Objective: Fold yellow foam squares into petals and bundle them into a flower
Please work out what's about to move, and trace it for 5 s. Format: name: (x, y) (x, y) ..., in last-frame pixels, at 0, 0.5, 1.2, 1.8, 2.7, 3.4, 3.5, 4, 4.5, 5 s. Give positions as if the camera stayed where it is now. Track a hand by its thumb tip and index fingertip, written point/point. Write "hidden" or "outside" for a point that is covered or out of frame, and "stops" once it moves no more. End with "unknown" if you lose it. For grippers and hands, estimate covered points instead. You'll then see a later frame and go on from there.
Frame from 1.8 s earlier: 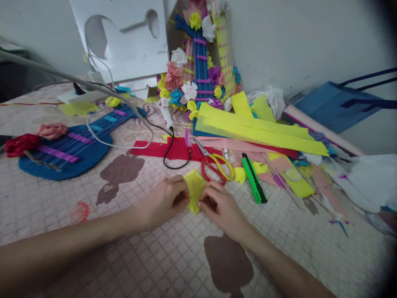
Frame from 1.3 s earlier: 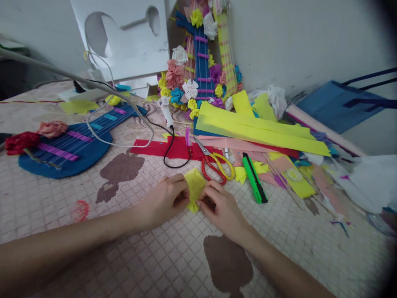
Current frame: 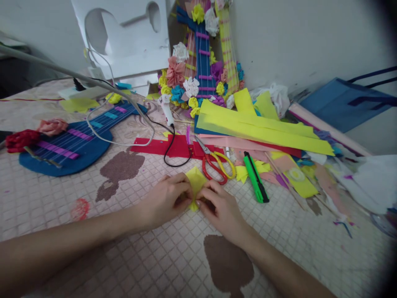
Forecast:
left hand: (186, 198)/(190, 201) (187, 205)/(190, 200) (188, 205)/(195, 192) (185, 202)/(184, 204) (184, 200)/(187, 201) (189, 213)/(190, 202) (188, 217)/(190, 201) (183, 195)/(186, 194) (196, 207)/(198, 212) (188, 207)/(196, 201)
right hand: (201, 201)/(197, 202) (200, 209)/(197, 202) (204, 207)/(199, 194) (204, 205)/(204, 208) (203, 203)/(202, 203) (200, 212)/(198, 203) (200, 216)/(199, 203) (193, 209)/(197, 202) (197, 208)/(199, 203) (212, 197)/(207, 196)

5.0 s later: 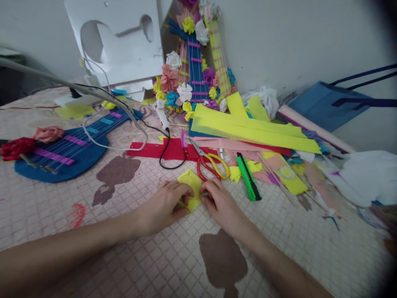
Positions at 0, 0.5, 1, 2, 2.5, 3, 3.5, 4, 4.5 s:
small yellow foam square: (192, 189) (189, 192) (189, 194) (199, 201) (197, 199) stops
left hand: (183, 208)/(191, 202) (181, 188)/(182, 176) (184, 178)/(181, 177) (189, 197)/(189, 180) (182, 186)/(184, 176) (185, 206)/(185, 209) (183, 204)/(184, 207) stops
right hand: (207, 198)/(201, 196) (207, 199)/(204, 198) (206, 193)/(204, 194) (214, 194)/(217, 192) (219, 201)/(213, 199) (217, 204)/(212, 204) (215, 207)/(214, 209) stops

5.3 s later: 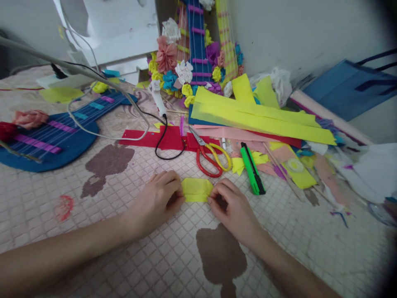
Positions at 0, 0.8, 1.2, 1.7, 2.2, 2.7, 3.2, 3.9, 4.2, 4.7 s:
small yellow foam square: (197, 190) (197, 190) (197, 188) (195, 190) (199, 191) (182, 178) (187, 191) (192, 191) (191, 190) (192, 187)
left hand: (180, 194)/(181, 198) (180, 195)/(182, 195) (190, 199)/(186, 199) (173, 193)/(177, 187) (189, 183)/(195, 175) (184, 179)/(181, 180) (164, 200)/(161, 191) (175, 195)/(180, 197) (174, 192)/(178, 194) (174, 186)/(175, 190)
right hand: (214, 200)/(215, 204) (214, 200)/(213, 201) (206, 197)/(208, 199) (218, 198)/(214, 195) (224, 187)/(222, 187) (210, 205)/(207, 201) (212, 199)/(203, 206) (210, 199)/(204, 195) (209, 199)/(205, 201) (209, 197)/(208, 199)

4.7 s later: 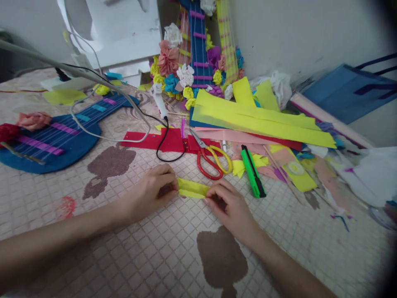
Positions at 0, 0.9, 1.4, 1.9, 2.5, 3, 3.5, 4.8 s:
left hand: (175, 188)/(175, 192) (176, 188)/(175, 192) (175, 188)/(174, 192) (175, 187)/(174, 191) (182, 191)/(179, 190) (177, 187)/(183, 189) (178, 190)/(183, 188) (179, 177)/(179, 178)
right hand: (209, 199)/(209, 202) (208, 198)/(209, 203) (209, 198)/(209, 202) (208, 198)/(208, 201) (202, 196)/(204, 199) (206, 200)/(200, 195) (204, 204)/(202, 199) (211, 190)/(209, 190)

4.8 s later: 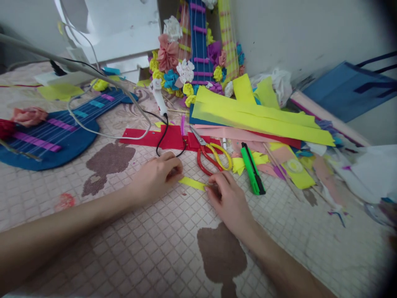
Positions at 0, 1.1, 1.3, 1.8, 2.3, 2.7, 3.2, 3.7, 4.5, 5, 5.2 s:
small yellow foam square: (193, 183) (192, 184) (192, 184) (192, 184) (191, 186) (191, 186) (193, 187) (192, 187) (191, 185) (201, 188) (208, 189)
left hand: (179, 174)/(179, 175) (176, 178)/(176, 181) (175, 177)/(175, 181) (175, 179)/(177, 182) (173, 181)/(174, 183) (180, 187)/(181, 183) (177, 184)/(179, 187) (177, 185)/(179, 187) (174, 183)/(174, 174) (209, 193)/(206, 194) (206, 190)/(203, 193)
right hand: (211, 187)/(209, 187) (211, 186)/(210, 189) (211, 185)/(209, 186) (211, 186)/(208, 186) (211, 189)/(210, 190) (211, 189)/(207, 187) (208, 191)/(207, 192) (207, 190)/(208, 193) (211, 188)/(214, 192) (213, 191)/(217, 196) (210, 198)/(210, 190)

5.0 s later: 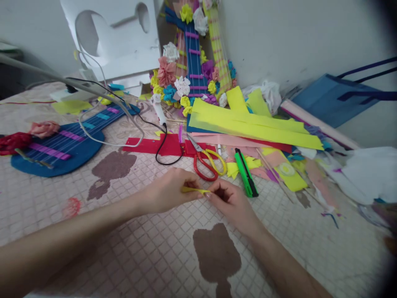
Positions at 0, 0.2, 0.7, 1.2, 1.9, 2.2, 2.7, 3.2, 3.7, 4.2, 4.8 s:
small yellow foam square: (196, 190) (203, 191) (197, 187) (198, 182) (198, 177) (195, 179) (198, 192) (198, 190) (200, 194) (215, 168) (243, 157)
green utility knife: (246, 173) (246, 173) (246, 173) (246, 173) (246, 173) (246, 173) (246, 173) (246, 173) (246, 173) (244, 172) (274, 161)
left hand: (203, 195)/(201, 196) (200, 192)/(198, 196) (193, 189)/(191, 194) (187, 177)/(185, 181) (189, 172)/(186, 181) (186, 163)/(189, 165) (190, 188)/(194, 193) (188, 189)/(187, 194) (198, 195)/(201, 192) (212, 170)/(209, 173) (242, 159)/(243, 163)
right hand: (207, 193)/(211, 198) (204, 199)/(205, 193) (214, 185)/(205, 186) (212, 187)/(214, 194) (214, 183)/(216, 191) (212, 185)/(215, 192) (203, 193)/(204, 198) (206, 193)/(207, 197) (204, 196)/(205, 200) (246, 174)/(252, 168) (268, 170)/(278, 164)

